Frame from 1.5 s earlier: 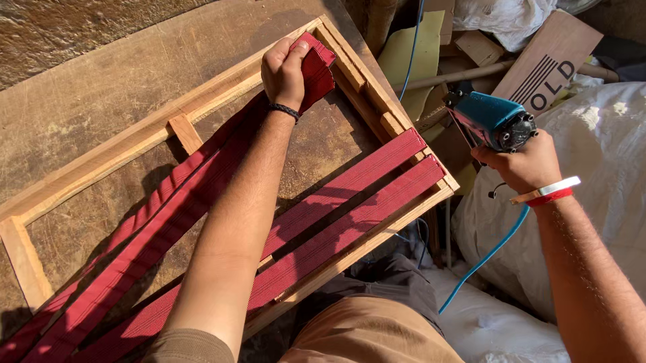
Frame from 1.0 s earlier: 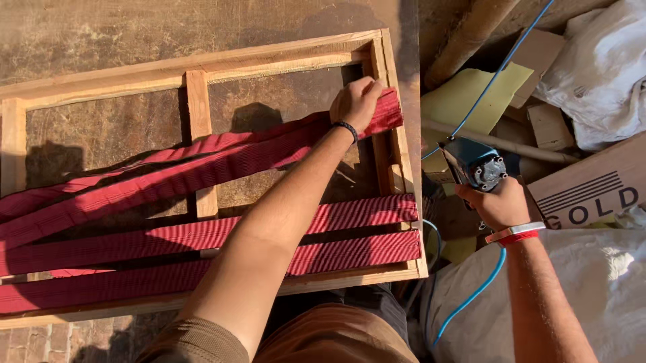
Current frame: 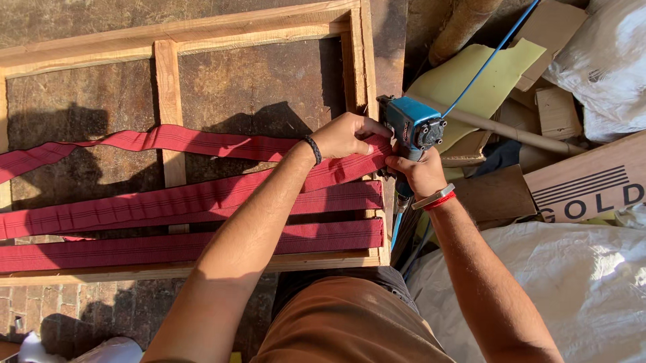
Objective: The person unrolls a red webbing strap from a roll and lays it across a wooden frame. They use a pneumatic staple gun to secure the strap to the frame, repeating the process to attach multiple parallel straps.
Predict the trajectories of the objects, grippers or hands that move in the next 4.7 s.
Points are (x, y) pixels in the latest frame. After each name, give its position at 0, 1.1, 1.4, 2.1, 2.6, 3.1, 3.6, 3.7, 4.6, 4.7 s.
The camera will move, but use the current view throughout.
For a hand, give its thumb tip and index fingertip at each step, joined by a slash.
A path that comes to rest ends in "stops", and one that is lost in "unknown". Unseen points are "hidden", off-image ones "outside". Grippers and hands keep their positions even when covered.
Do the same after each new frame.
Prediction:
blue pneumatic staple gun: (412, 128) (405, 140) (417, 162) (413, 175) (418, 151) (413, 147) (416, 165) (418, 170) (424, 125) (427, 111)
red webbing strap: (131, 208) (136, 213) (137, 203) (134, 202) (134, 198) (136, 204) (137, 208) (139, 208) (137, 219) (137, 219)
red webbing strap: (131, 140) (137, 144) (137, 144) (137, 144) (137, 144) (137, 144) (137, 144) (137, 144) (139, 182) (152, 189)
left hand: (373, 150)/(390, 134) (376, 154)/(373, 147) (366, 149)/(360, 148) (376, 143)/(371, 146) (371, 138)/(377, 139) (362, 138)/(361, 133) (360, 148)/(356, 148) (356, 151)/(353, 151) (370, 127)/(367, 122) (381, 131)/(372, 126)
right hand: (390, 159)/(395, 149) (385, 167)/(388, 165) (412, 185)/(423, 169) (421, 191)/(422, 170) (428, 172)/(437, 159) (422, 166)/(432, 152) (428, 185)/(437, 169) (429, 188)/(437, 172) (404, 148)/(409, 147) (400, 138)/(406, 135)

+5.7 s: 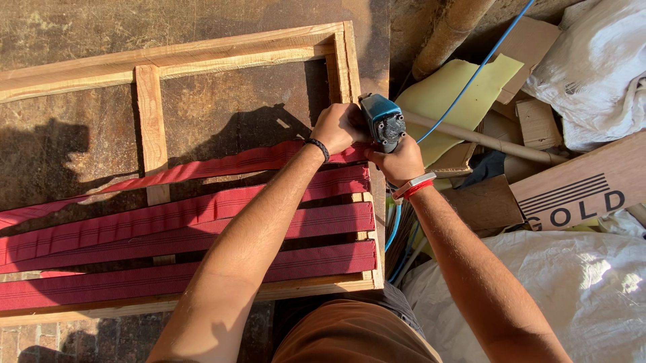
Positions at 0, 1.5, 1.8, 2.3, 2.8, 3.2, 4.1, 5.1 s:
blue pneumatic staple gun: (383, 123) (416, 133) (407, 121) (409, 129) (418, 134) (423, 140) (389, 231) outside
red webbing strap: (123, 186) (115, 183) (105, 183) (96, 181) (80, 197) (68, 203) (45, 235) outside
left hand: (369, 136)/(360, 126) (358, 118)/(358, 102) (356, 118)/(353, 105) (332, 115)/(336, 104) (323, 143)/(320, 133) (316, 163)/(315, 148) (87, 213)/(94, 199) outside
right hand: (369, 153)/(375, 147) (413, 149)/(423, 133) (406, 136)/(423, 126) (411, 141)/(428, 128) (418, 156)/(441, 149) (422, 165)/(444, 158) (324, 274)/(330, 283) outside

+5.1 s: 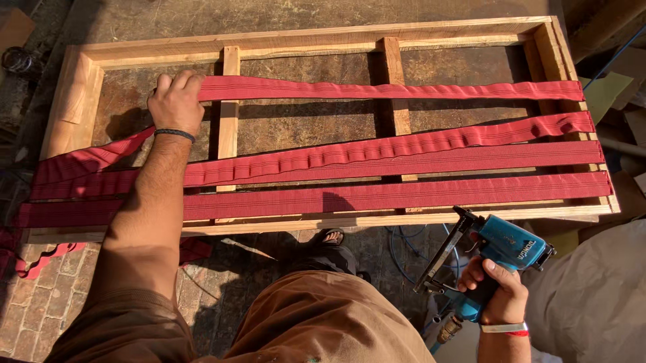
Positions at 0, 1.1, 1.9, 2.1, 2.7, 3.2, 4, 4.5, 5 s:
blue pneumatic staple gun: (492, 259) (194, 237) (128, 249) (94, 291) (94, 291) (94, 291) outside outside outside
red webbing strap: (318, 157) (318, 157) (318, 157) (318, 157) (318, 157) (318, 157) (318, 157) outside outside
red webbing strap: (318, 90) (221, 108) (37, 93) (13, 103) outside outside outside outside outside
rectangular wooden frame: (315, 126) (315, 126) (315, 126) (315, 126) outside outside outside stops
left hand: (191, 91)/(202, 75) outside outside outside outside outside outside outside outside
right hand: (488, 262)/(473, 242) (77, 259)/(68, 225) outside outside outside outside outside outside outside

